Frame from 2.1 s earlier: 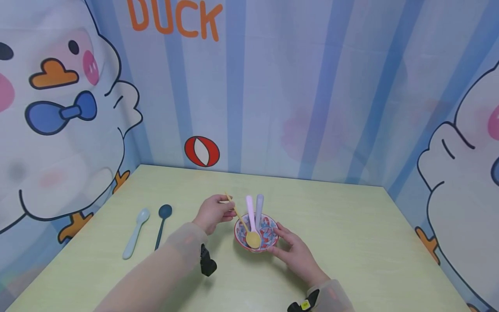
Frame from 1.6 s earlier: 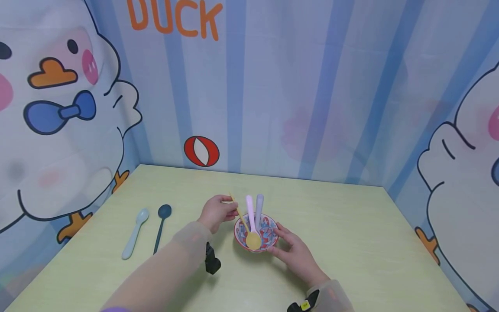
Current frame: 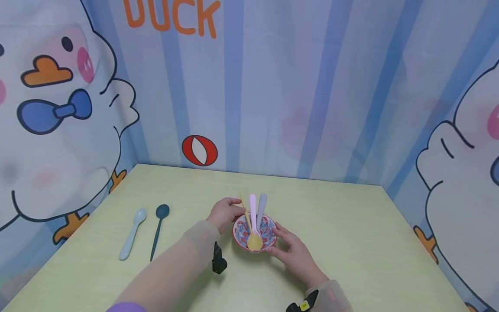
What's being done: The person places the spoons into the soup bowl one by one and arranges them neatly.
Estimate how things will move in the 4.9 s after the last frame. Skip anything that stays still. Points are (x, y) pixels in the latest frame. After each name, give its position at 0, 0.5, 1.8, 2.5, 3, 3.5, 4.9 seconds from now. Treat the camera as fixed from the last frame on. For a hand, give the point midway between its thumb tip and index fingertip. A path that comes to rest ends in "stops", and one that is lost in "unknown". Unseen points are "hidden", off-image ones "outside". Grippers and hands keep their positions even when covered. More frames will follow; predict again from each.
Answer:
left hand: (244, 201) (241, 200) (216, 199) (195, 203) (178, 206) (166, 216) (160, 233)

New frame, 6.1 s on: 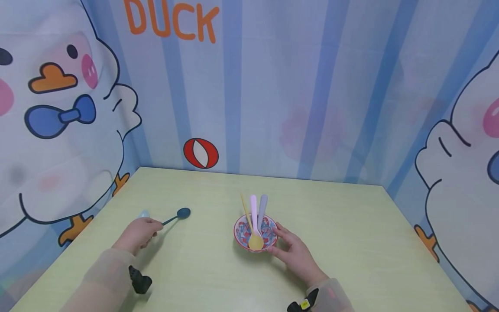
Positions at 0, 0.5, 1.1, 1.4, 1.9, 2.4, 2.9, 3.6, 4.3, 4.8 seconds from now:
dark teal spoon: (165, 223) (163, 218) (164, 213) (165, 213) (170, 211) (178, 208) (188, 206) (203, 207) (216, 211) (228, 216)
left hand: (169, 223) (161, 219) (161, 207) (160, 205) (163, 201) (170, 199) (179, 196) (193, 195) (206, 197) (217, 200)

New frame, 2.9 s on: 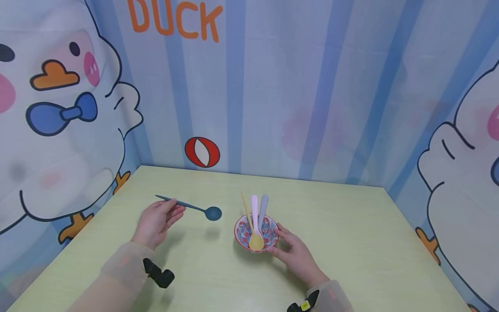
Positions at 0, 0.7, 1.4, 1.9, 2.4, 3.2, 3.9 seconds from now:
dark teal spoon: (189, 205) (204, 207) (218, 211) (229, 216) (235, 221) (242, 223) (246, 224)
left hand: (180, 195) (194, 195) (207, 196) (218, 200) (225, 202) (235, 204) (238, 205)

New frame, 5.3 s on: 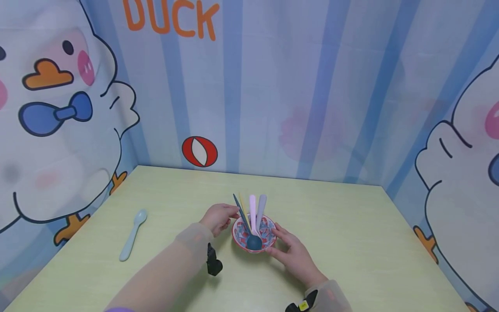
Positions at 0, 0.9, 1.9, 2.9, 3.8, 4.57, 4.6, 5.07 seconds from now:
left hand: (239, 205) (216, 208) (188, 214) (156, 219) (140, 232) (138, 239) stops

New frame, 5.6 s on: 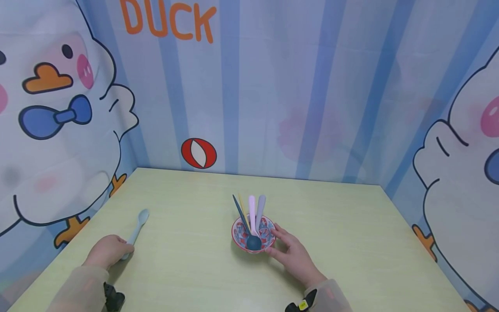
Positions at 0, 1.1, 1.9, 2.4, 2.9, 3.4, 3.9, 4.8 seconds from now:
light blue spoon: (135, 234) (141, 227) (144, 223) (139, 224) (141, 224) (153, 217) (164, 212) (187, 210)
left hand: (138, 242) (142, 228) (142, 220) (137, 217) (139, 215) (151, 207) (161, 202) (183, 198)

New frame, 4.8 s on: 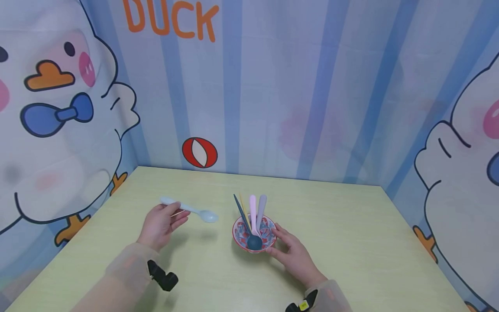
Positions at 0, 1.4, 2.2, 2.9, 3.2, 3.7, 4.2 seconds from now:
light blue spoon: (189, 209) (227, 218) (234, 225) (238, 228) (241, 228) (243, 226) (245, 226)
left hand: (184, 197) (219, 203) (226, 209) (231, 211) (233, 210) (237, 207) (238, 207)

